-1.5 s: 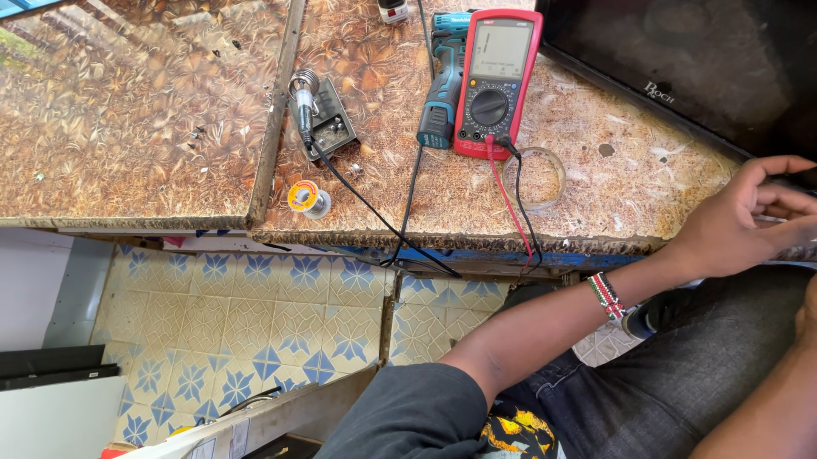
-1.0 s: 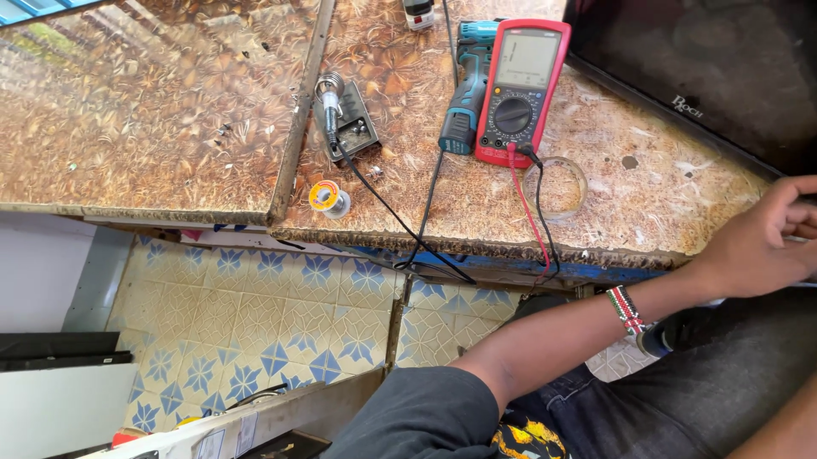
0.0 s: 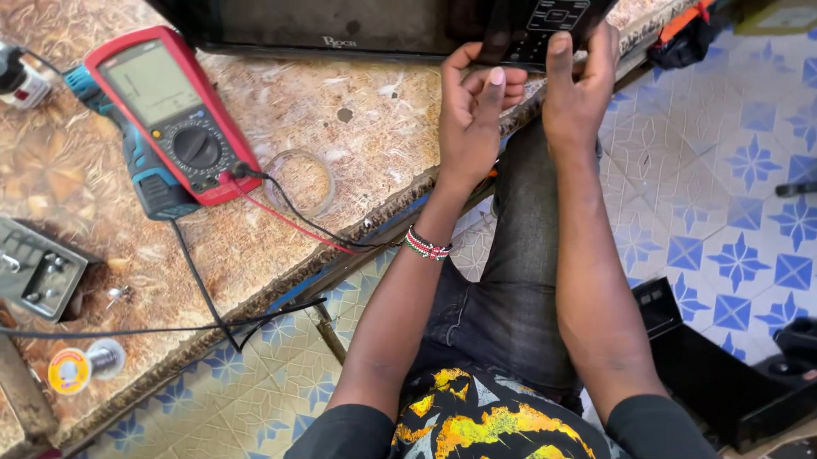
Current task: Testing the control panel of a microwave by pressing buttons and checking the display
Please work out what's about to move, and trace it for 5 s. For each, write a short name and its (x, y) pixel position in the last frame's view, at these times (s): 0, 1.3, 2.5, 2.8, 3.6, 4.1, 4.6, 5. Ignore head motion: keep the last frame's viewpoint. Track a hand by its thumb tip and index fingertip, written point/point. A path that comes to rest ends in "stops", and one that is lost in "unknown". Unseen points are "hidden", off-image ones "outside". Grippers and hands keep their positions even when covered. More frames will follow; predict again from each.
right hand: (562, 38)/(564, 28) (554, 38)/(575, 0) (538, 34)/outside (541, 40)/outside (511, 47)/outside (514, 40)/(599, 1) (508, 45)/outside (517, 42)/(601, 1)

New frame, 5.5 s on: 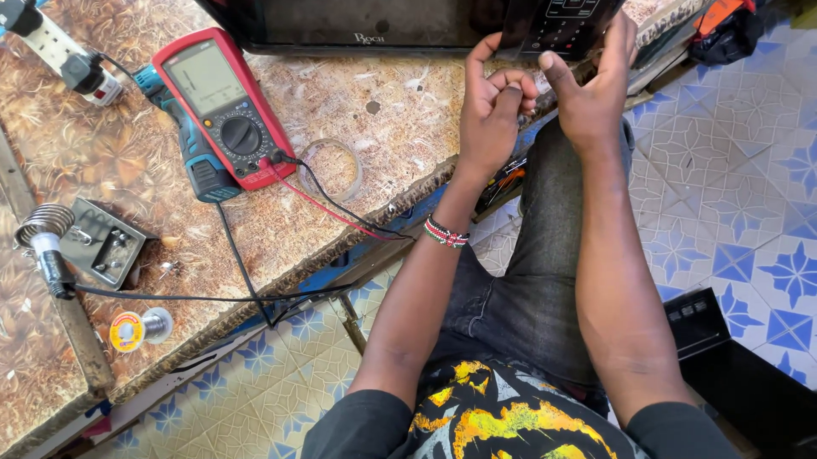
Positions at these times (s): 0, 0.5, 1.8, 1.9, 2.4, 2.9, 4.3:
right hand: (543, 50)/outside (567, 37)/(594, 1) (532, 52)/outside (556, 48)/(587, 6) (559, 39)/(583, 5) (546, 36)/(621, 13) (550, 25)/(618, 4)

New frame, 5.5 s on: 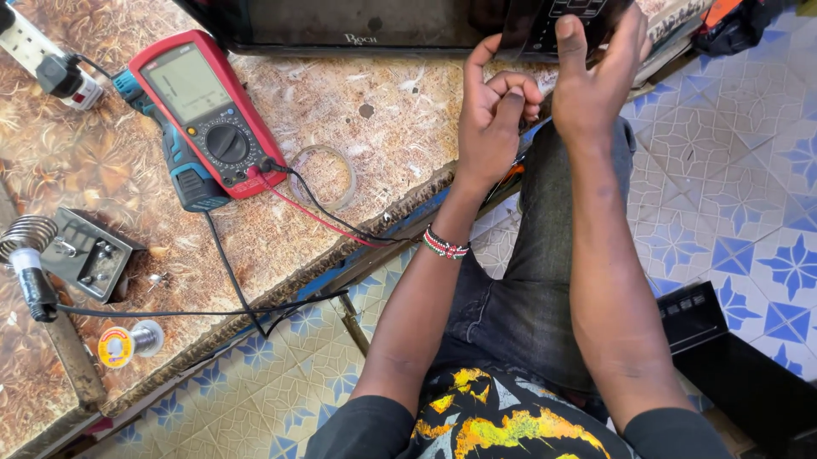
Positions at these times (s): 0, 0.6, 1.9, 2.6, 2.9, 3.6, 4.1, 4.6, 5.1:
right hand: (570, 19)/outside (578, 35)/(594, 6) (589, 21)/(596, 12) (589, 17)/(600, 6) (584, 20)/(594, 12) (576, 35)/outside (563, 44)/outside (565, 43)/outside (567, 17)/outside

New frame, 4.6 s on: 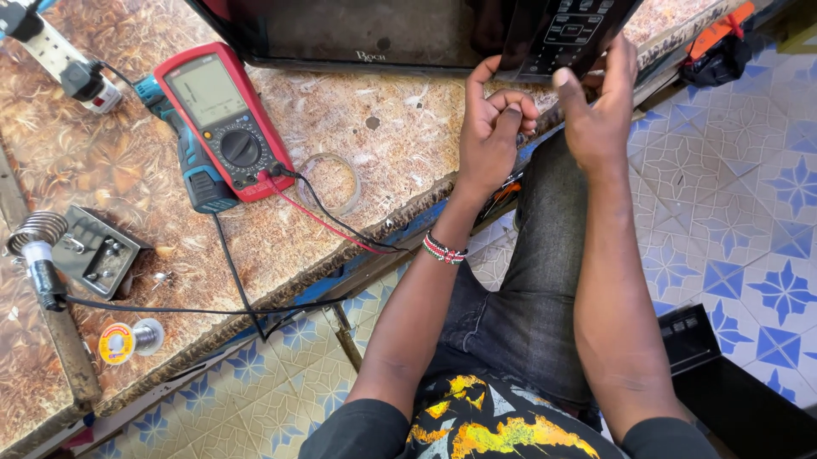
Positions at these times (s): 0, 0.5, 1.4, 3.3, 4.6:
left hand: (518, 104)/(502, 60) (518, 103)/(502, 62) (518, 105)/(501, 62) (539, 94)/(520, 40) (540, 86)/(518, 40)
right hand: (560, 66)/(595, 21) (561, 44)/(594, 21) (556, 59)/(605, 18) unknown

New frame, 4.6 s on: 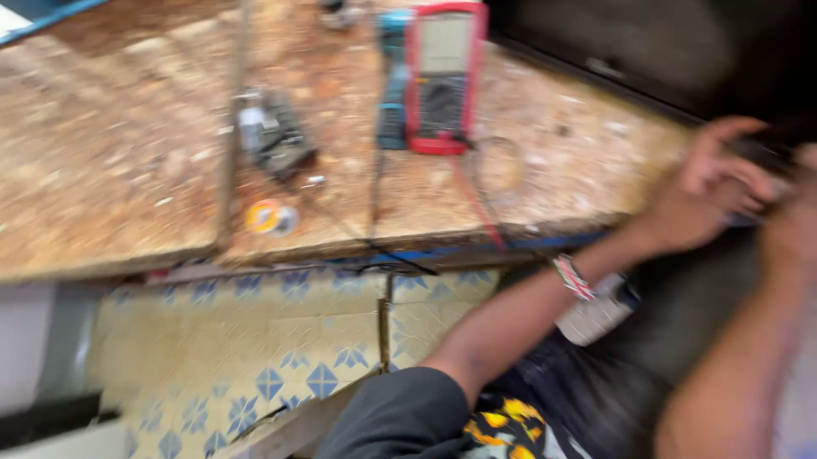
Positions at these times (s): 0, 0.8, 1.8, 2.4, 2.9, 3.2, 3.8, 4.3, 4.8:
left hand: (755, 183)/(755, 125) (772, 175)/(780, 122) stops
right hand: (783, 184)/(793, 158) outside outside outside outside outside outside (813, 134)/outside (811, 145)/outside

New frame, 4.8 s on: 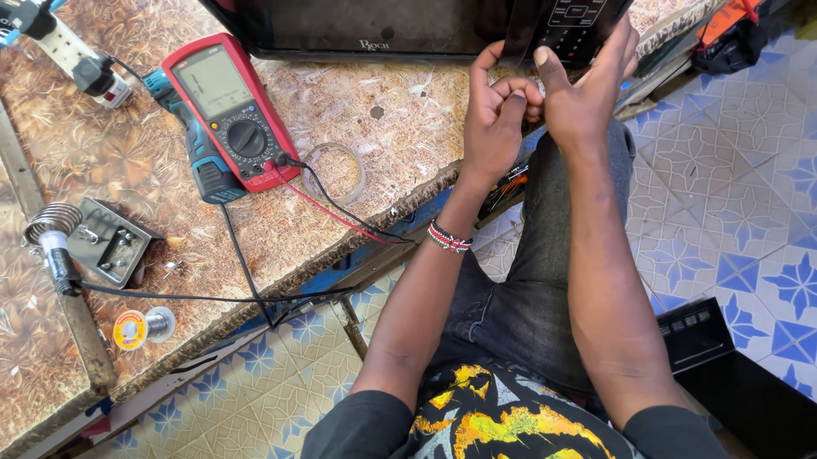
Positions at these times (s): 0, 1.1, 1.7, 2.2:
right hand: (543, 54)/(625, 5) (548, 34)/(615, 5) (560, 51)/(591, 4) (565, 45)/(602, 2)

